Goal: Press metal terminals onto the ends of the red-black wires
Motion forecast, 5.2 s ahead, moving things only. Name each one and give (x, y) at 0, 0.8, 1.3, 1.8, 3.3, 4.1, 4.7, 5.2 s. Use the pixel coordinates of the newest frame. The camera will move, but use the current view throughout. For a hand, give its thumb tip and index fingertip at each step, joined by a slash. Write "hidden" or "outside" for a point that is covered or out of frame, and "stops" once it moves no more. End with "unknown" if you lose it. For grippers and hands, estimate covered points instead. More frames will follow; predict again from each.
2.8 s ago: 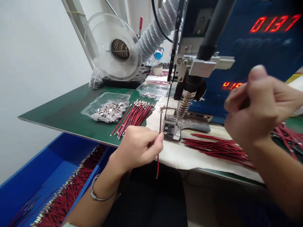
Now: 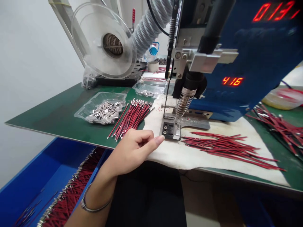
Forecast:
left hand: (162, 137)/(141, 150) (160, 136)/(142, 151) (162, 135)/(140, 150) (160, 134)/(139, 149) (161, 130)/(141, 146) (162, 134)/(142, 149) (152, 126)/(140, 148) (155, 128)/(141, 148)

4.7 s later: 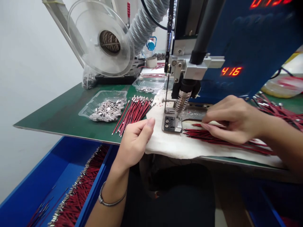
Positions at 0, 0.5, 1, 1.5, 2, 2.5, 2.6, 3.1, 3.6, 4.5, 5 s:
left hand: (154, 120)/(144, 142) (157, 122)/(145, 141) (159, 123)/(145, 141) (159, 124)/(145, 142) (159, 125)/(145, 143) (159, 125)/(145, 143) (154, 125)/(143, 146) (101, 104)/(99, 102) (112, 112)/(111, 111) (113, 104)/(116, 101) (117, 106)/(117, 106)
right hand: (204, 125)/(211, 133) (202, 126)/(211, 133) (203, 122)/(212, 128) (202, 122)/(211, 130) (202, 124)/(212, 132) (202, 123)/(211, 132) (201, 123)/(212, 132) (203, 125)/(200, 125) (208, 132)/(203, 132) (204, 130)/(201, 134) (202, 129)/(202, 132)

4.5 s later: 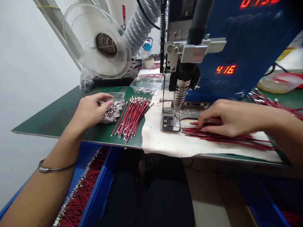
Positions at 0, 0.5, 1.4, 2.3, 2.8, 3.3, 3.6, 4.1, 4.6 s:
small metal terminal: hidden hidden (112, 104) (161, 127) (162, 116) (165, 121) (165, 123) (165, 123) (171, 110)
red-black wire: hidden hidden hidden hidden hidden (197, 120) (197, 117) (196, 116) (195, 113)
left hand: (111, 105)/(114, 102) (115, 108)/(115, 107) (111, 105)/(108, 104) (162, 125)/(160, 127) (162, 117)/(163, 119) (165, 123)/(164, 125) (165, 124)/(163, 125) (165, 121)/(164, 124) (171, 108)/(168, 111)
right hand: (202, 128)/(199, 132) (200, 127)/(201, 130) (193, 129)/(194, 133) (192, 126)/(191, 130) (192, 125)/(191, 128) (192, 122)/(191, 127) (192, 120)/(191, 124) (188, 125)/(197, 131) (184, 119)/(188, 119)

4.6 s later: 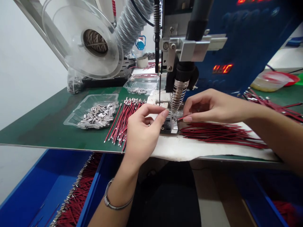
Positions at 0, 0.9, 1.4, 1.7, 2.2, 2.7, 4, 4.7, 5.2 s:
left hand: (169, 111)/(165, 114) (172, 114)/(170, 116) (174, 114)/(171, 116) (173, 114)/(172, 116) (173, 114)/(171, 116) (172, 115)/(171, 117) stops
right hand: (183, 122)/(186, 121) (179, 119)/(179, 123) (178, 115)/(179, 121) stops

